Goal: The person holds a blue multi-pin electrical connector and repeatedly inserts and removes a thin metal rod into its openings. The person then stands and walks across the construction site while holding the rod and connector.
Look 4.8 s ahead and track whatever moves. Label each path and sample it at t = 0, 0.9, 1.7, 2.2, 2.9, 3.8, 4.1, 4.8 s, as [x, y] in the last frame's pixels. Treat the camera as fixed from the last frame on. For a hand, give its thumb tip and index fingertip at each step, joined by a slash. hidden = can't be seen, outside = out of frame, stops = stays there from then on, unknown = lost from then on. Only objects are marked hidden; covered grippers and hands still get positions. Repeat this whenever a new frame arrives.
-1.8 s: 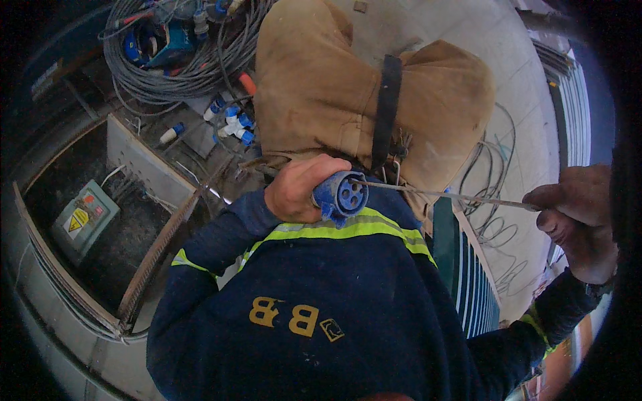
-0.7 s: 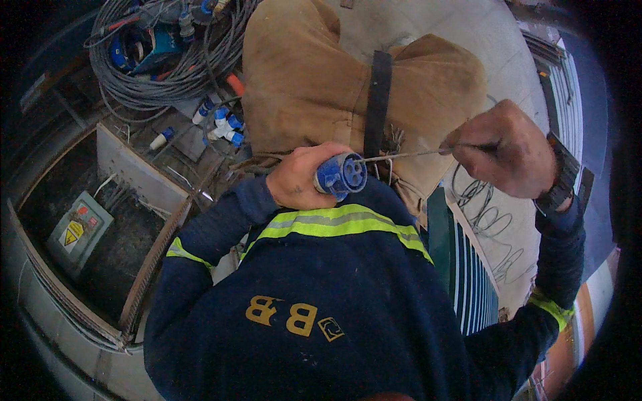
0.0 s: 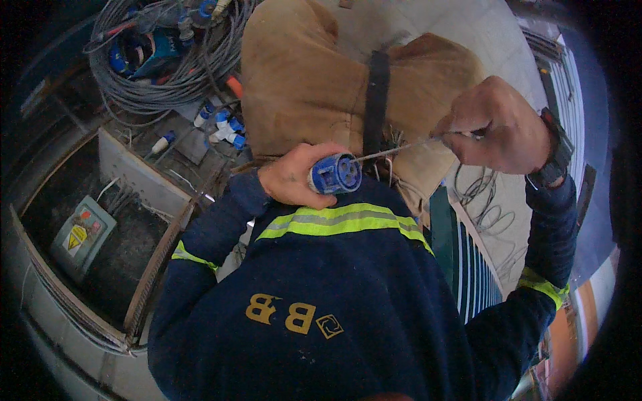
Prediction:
blue and white electrical connector: [335, 174] [285, 206] [290, 185] [290, 168] [294, 169] [291, 184] [257, 195] [267, 192]
thin metal rod: [409, 146] [357, 208] [352, 183] [341, 183] [342, 184] [398, 208] [502, 144] [412, 223]
left hand: [333, 201]/[351, 159] [268, 234]/[304, 216] [300, 212]/[284, 165] [292, 181]/[291, 158] [289, 185]/[295, 155] [295, 205]/[292, 161] [279, 213]/[253, 168] [280, 237]/[277, 166]
right hand: [456, 135]/[443, 126] [416, 231]/[398, 212] [401, 192]/[374, 179] [400, 198]/[374, 183] [417, 205]/[377, 181] [505, 239]/[489, 205] [525, 196]/[515, 171] [505, 231]/[489, 218]

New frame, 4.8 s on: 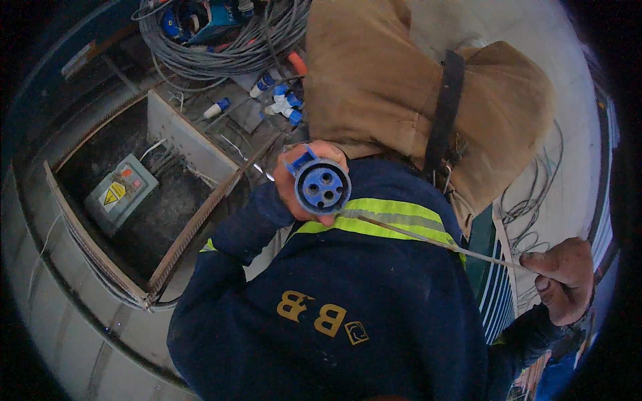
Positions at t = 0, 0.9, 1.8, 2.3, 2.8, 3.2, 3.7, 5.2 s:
blue and white electrical connector: [320, 185] [338, 187] [334, 189] [347, 175] [354, 142] [316, 70] [236, 56] [324, 151]
thin metal rod: [456, 249] [462, 266] [459, 267] [482, 208] [487, 186] [514, 90] [574, 101] [287, 74]
left hand: [325, 234]/[334, 160] [327, 232]/[350, 164] [312, 235]/[352, 171] [319, 221]/[369, 143] [320, 179]/[372, 133] [274, 67]/[336, 72] [181, 49]/[255, 32] [317, 162]/[309, 128]
right hand: [538, 282]/[528, 265] [553, 302]/[541, 285] [556, 266]/[548, 241] [568, 252]/[562, 220] [581, 196]/[571, 160] [581, 179]/[571, 158] [552, 153]/[540, 129] [314, 184]/[326, 118]

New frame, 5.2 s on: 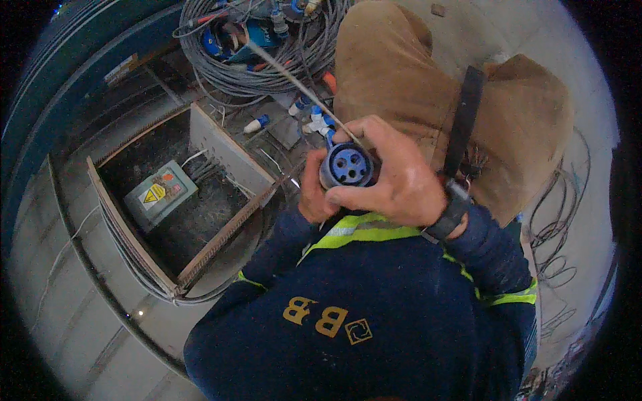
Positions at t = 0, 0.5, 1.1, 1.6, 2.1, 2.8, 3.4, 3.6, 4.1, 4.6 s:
blue and white electrical connector: [348, 167] [349, 215] [355, 201] [383, 179] [359, 188] [345, 203] [335, 208] [331, 209] [333, 203] [337, 209]
thin metal rod: [312, 97] [385, 119] [384, 120] [433, 115] [333, 115] [317, 156] [307, 188] [306, 184] [310, 180] [311, 183]
left hand: [343, 177]/[339, 146] [306, 175]/[351, 192] [327, 149]/[364, 191] [358, 183]/[391, 157] [328, 219]/[369, 163] [348, 227]/[345, 187] [338, 239]/[337, 191] [336, 236]/[335, 192] [336, 226]/[336, 188] [339, 238]/[340, 193]
right hand: [335, 195]/[346, 137] [366, 236]/[373, 173] [362, 235]/[382, 181] [374, 217]/[409, 178] [359, 219]/[396, 184] [359, 225]/[375, 193] [366, 220]/[372, 202] [367, 215]/[373, 201] [370, 211]/[373, 199] [371, 209]/[373, 199]

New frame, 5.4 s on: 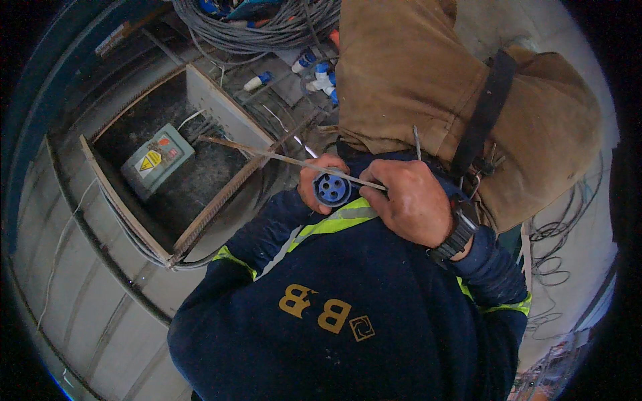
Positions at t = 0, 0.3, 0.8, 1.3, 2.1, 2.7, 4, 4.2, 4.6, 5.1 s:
blue and white electrical connector: [332, 188] [337, 189] [334, 186] [332, 187] [333, 168] [355, 167] [391, 153] [393, 152] [393, 150] [386, 143]
thin metal rod: [299, 163] [302, 162] [304, 153] [306, 143] [337, 87] [432, 180] [445, 170] [446, 166] [447, 172] [425, 157]
left hand: [334, 221]/[341, 166] [334, 221]/[344, 166] [333, 218]/[344, 168] [327, 219]/[347, 166] [338, 199]/[345, 143] [355, 203]/[358, 145] [394, 181]/[389, 136] [398, 177]/[391, 134] [395, 174]/[392, 131] [383, 171]/[387, 131]
right hand: [369, 192]/[369, 182] [368, 191]/[369, 182] [363, 190]/[364, 179] [365, 191]/[365, 178] [374, 176]/[376, 147] [512, 229]/[504, 204] [492, 200]/[485, 182] [498, 190]/[497, 185] [490, 202]/[484, 189] [488, 199]/[466, 158]

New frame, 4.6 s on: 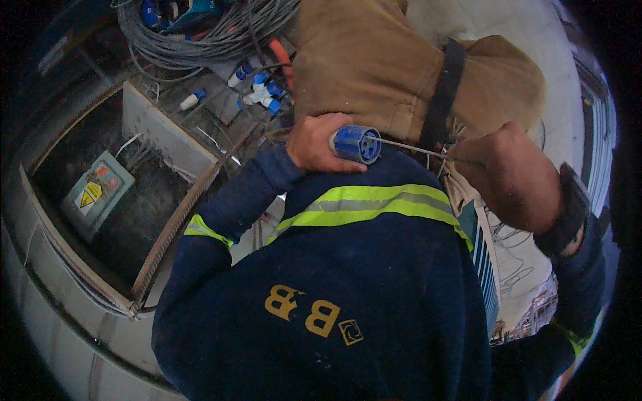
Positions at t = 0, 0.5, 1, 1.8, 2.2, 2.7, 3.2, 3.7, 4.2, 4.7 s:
blue and white electrical connector: [355, 144] [347, 139] [349, 145] [351, 154] [344, 152] [350, 158] stops
thin metal rod: [423, 151] [409, 136] [425, 152] [399, 153] [394, 148] [402, 150] [403, 154] [401, 158] [404, 156] [407, 158]
left hand: [360, 168]/[351, 126] [348, 166]/[346, 127] [354, 174]/[347, 129] [350, 181]/[344, 142] [338, 180]/[340, 145] [351, 185]/[343, 144] [352, 190]/[345, 143] [353, 189]/[345, 141] stops
right hand: [469, 169]/[461, 159] [473, 163]/[450, 130] [480, 166]/[467, 163] [488, 190]/[445, 157] [490, 183]/[442, 151] [481, 175]/[452, 156] [487, 178]/[455, 162] [476, 186]/[450, 165] [478, 170]/[456, 168] [488, 186]/[458, 166]

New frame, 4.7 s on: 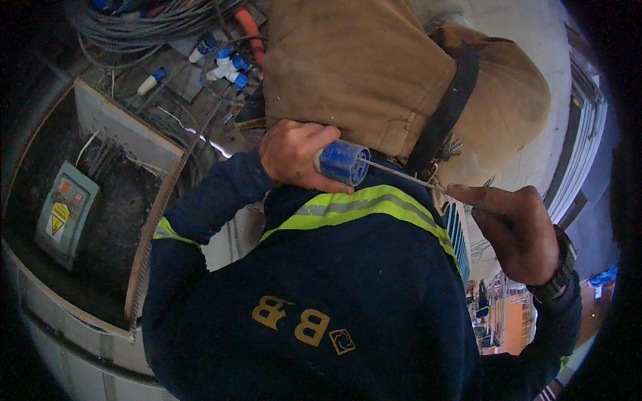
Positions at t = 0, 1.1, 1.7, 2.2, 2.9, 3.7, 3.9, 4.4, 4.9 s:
blue and white electrical connector: [342, 162] [312, 175] [295, 214] [297, 222] [236, 208] [330, 191] [324, 207] [293, 217] [306, 194]
thin metal rod: [407, 177] [470, 187] [475, 127] [461, 133] [444, 128] [416, 111] [353, 114] [285, 132] [316, 106]
left hand: [345, 190]/[334, 142] [317, 210]/[306, 151] [298, 269]/[305, 171] [281, 273]/[311, 190] [259, 226]/[232, 176] [324, 230]/[331, 170] [319, 232]/[323, 169] [295, 248]/[301, 179] [293, 231]/[299, 163]
right hand: [485, 219]/[460, 196] [555, 245]/[542, 221] [527, 196]/[518, 173] [506, 192]/[494, 169] [491, 180]/[477, 157] [384, 232]/[386, 192] [358, 238]/[362, 204] [328, 240]/[326, 218] [332, 238]/[344, 215]

